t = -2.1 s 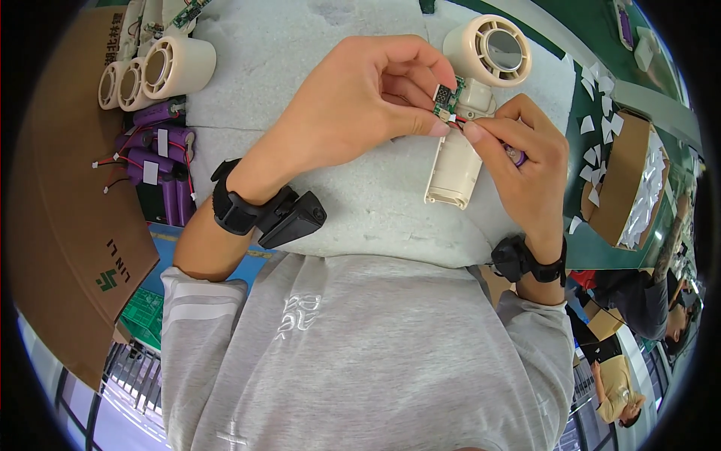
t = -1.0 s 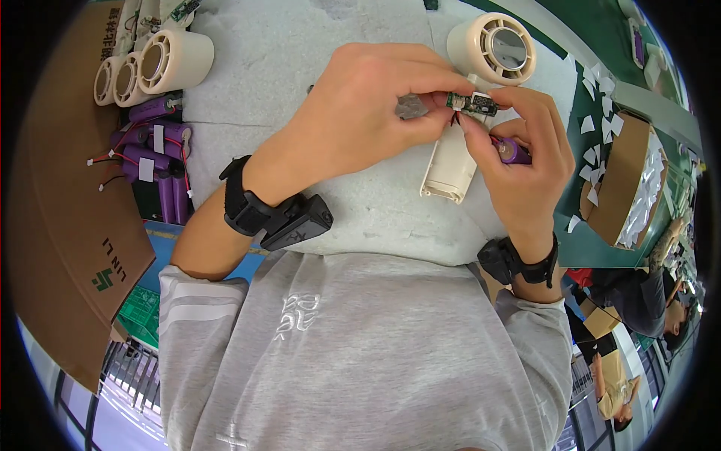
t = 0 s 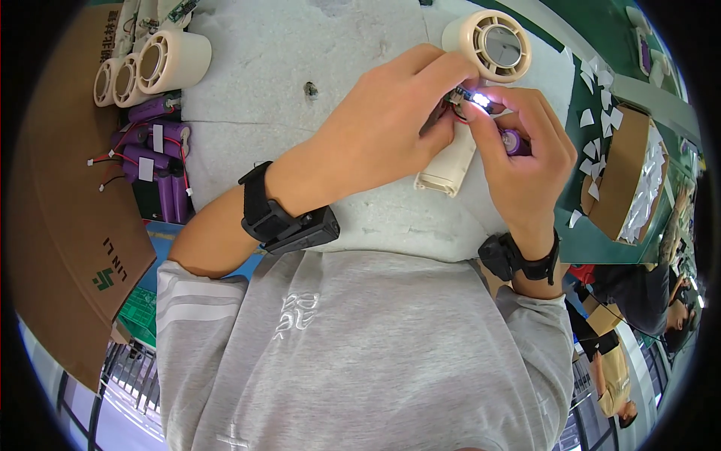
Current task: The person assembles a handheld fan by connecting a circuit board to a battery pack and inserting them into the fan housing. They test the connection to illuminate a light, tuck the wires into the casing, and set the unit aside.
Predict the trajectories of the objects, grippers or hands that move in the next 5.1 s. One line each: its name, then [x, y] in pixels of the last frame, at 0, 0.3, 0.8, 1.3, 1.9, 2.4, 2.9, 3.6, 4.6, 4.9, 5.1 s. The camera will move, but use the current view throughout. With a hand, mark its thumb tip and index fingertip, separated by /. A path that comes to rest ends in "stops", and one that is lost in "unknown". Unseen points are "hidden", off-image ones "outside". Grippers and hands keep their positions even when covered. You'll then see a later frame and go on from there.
cream handheld fan housing: [467, 106] [465, 105] [463, 104] [462, 106] [465, 106] [464, 107] [469, 104] [460, 102] [458, 102] [458, 98] [454, 82]
small green circuit board: [473, 99] [472, 101] [463, 110] [465, 106] [467, 106] [463, 108] [465, 105] [453, 102] [452, 103] [450, 100] [447, 83]
purple battery pack: [514, 142] [516, 144] [511, 147] [514, 145] [517, 139] [499, 152] [502, 149] [485, 144] [499, 149] [499, 149] [493, 138]
white adhesive backing paper: hidden hidden hidden hidden hidden [511, 154] [510, 148] [493, 143] [644, 161] hidden hidden
left hand: [445, 116]/[473, 77] [440, 120]/[472, 86] [444, 121]/[468, 95] [441, 115]/[467, 87] [451, 106]/[472, 94] [445, 116]/[478, 105] [447, 118]/[477, 105] [426, 112]/[463, 96] [426, 115]/[465, 98] [428, 109]/[464, 91] [425, 96]/[461, 75]
right hand: [472, 108]/[486, 91] [478, 115]/[488, 101] [471, 124]/[478, 107] [475, 116]/[483, 101] [477, 110]/[493, 106] [481, 158]/[501, 141] [506, 170]/[514, 162] [496, 167]/[498, 163] [632, 176]/[637, 172] [564, 161]/[583, 134] [485, 153]/[491, 105]

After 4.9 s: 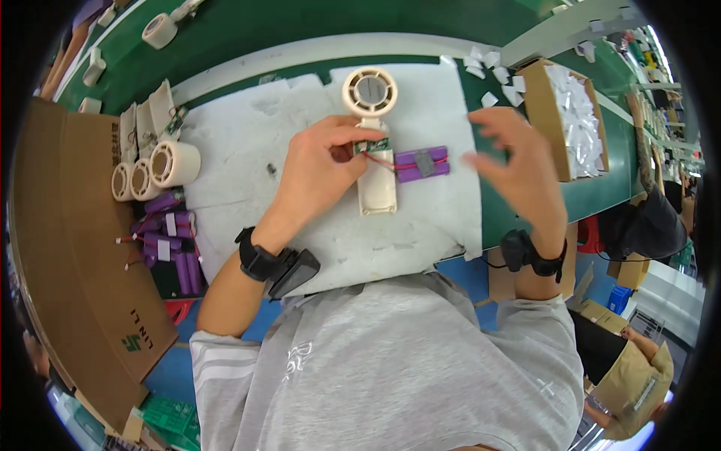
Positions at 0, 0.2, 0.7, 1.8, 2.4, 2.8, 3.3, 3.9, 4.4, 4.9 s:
cream handheld fan housing: [373, 141] [350, 136] [315, 103] [325, 115] [326, 121] [328, 125] [320, 120] [271, 116] outside outside
small green circuit board: [372, 145] [365, 134] [361, 136] [372, 135] [374, 135] [372, 140] [371, 134] [363, 131] outside hidden
purple battery pack: [422, 163] [415, 159] [413, 168] [364, 176] [358, 167] [353, 168] [350, 160] [360, 168] outside outside
left hand: [359, 159]/[379, 134] [353, 150]/[371, 124] [347, 150]/[363, 120] [350, 153]/[372, 126] [357, 147]/[373, 126] [357, 150]/[372, 126] [361, 167]/[371, 122] [357, 162]/[361, 116] [344, 131]/[344, 101] [347, 133]/[349, 111]
right hand: [480, 145]/[485, 116] [415, 173]/[402, 135] [435, 190]/[380, 136] [387, 210]/[367, 159] [385, 204]/[376, 170] [383, 204]/[384, 180] [381, 197]/[372, 143] [375, 196]/[365, 138] [422, 39]/[427, 11] outside

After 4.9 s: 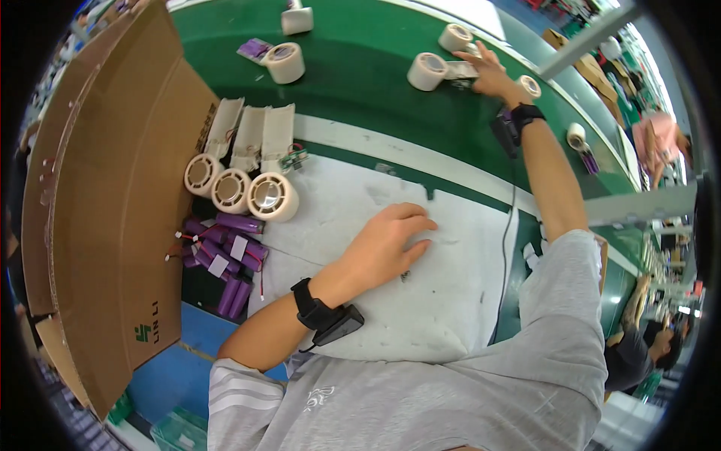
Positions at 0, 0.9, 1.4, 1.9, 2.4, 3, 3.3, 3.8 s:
cream handheld fan housing: [444, 71] [453, 166] [504, 214] [505, 221] [466, 231] [436, 233] [431, 249] [438, 237]
cream handheld fan housing: [467, 45] [499, 158] [534, 217] [543, 227] [532, 239] stops
purple battery pack: [233, 299] [233, 299] [233, 299] [247, 278] [261, 291] [460, 281] [467, 271] [460, 271]
small green circuit board: [462, 83] hidden hidden hidden [457, 288] [439, 286] [431, 284] [418, 283]
left hand: [423, 243]/[433, 226] outside [322, 421]/[337, 436] [258, 284]/[243, 257] [262, 286]/[251, 258] [451, 301]/[456, 286] [417, 292]/[426, 258] [423, 267]/[424, 243]
right hand: [477, 77]/[460, 53] [510, 175]/[512, 168] [526, 253]/[533, 235] [497, 247]/[510, 215] [465, 275]/[461, 265] [480, 238]/[466, 232] [466, 231]/[463, 235] [444, 251]/[451, 241]

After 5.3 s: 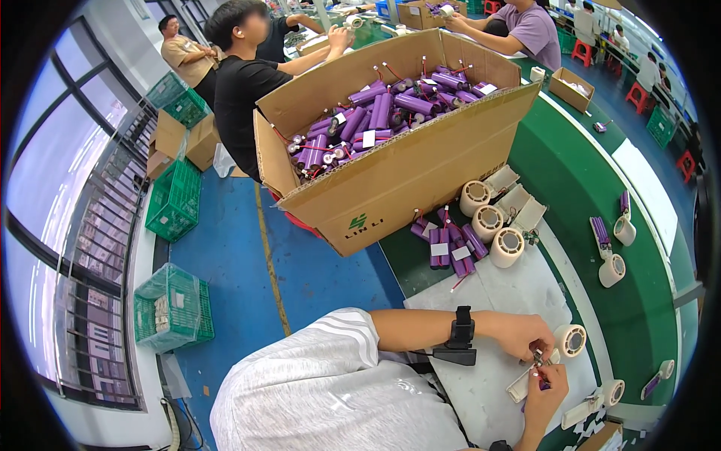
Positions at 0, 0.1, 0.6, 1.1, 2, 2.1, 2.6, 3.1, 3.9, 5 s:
purple battery pack: [545, 383] [545, 383] [541, 383] [539, 385] [539, 388] [538, 390] [537, 395] [532, 400] [530, 399] [535, 396]
left hand: [528, 361]/[539, 362] [527, 361]/[538, 363] [526, 362]/[530, 369] [531, 371]/[538, 367] [532, 380]/[531, 367] [536, 377]/[532, 367] [540, 367]/[532, 362] [544, 364]/[537, 365] [543, 361]/[536, 363] [539, 366]/[538, 363]

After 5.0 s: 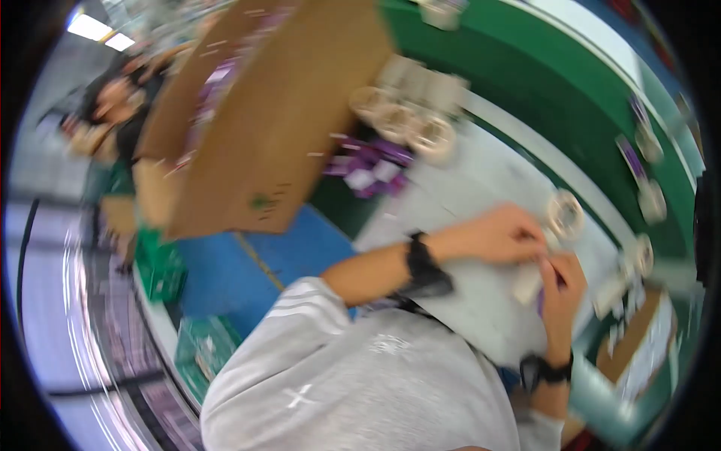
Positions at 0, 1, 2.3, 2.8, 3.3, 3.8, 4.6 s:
purple battery pack: [542, 298] [545, 291] [545, 293] [552, 276] [553, 277] [554, 274] hidden

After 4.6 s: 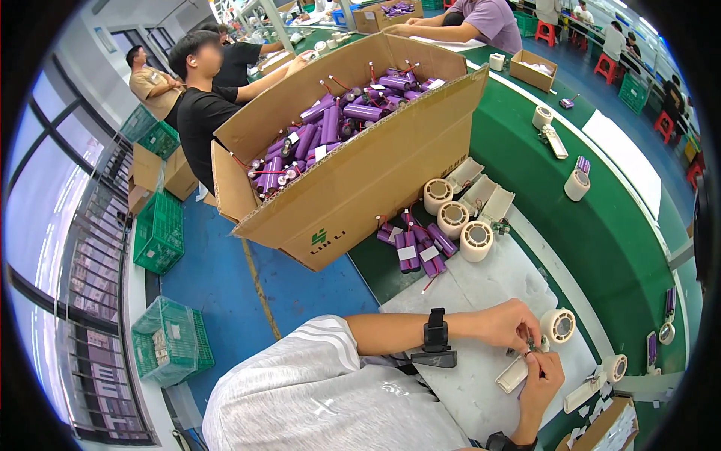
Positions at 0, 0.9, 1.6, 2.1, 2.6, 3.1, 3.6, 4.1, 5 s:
purple battery pack: hidden [543, 373] [543, 371] [544, 370] [539, 374] [541, 366] [531, 384] [538, 380] [543, 376]
right hand: [531, 357]/[532, 355] [535, 356]/[534, 359] [534, 357]/[537, 353] [537, 354]/[550, 342] [533, 354]/[548, 340] [530, 354]/[543, 342] [533, 358]/[543, 350] stops

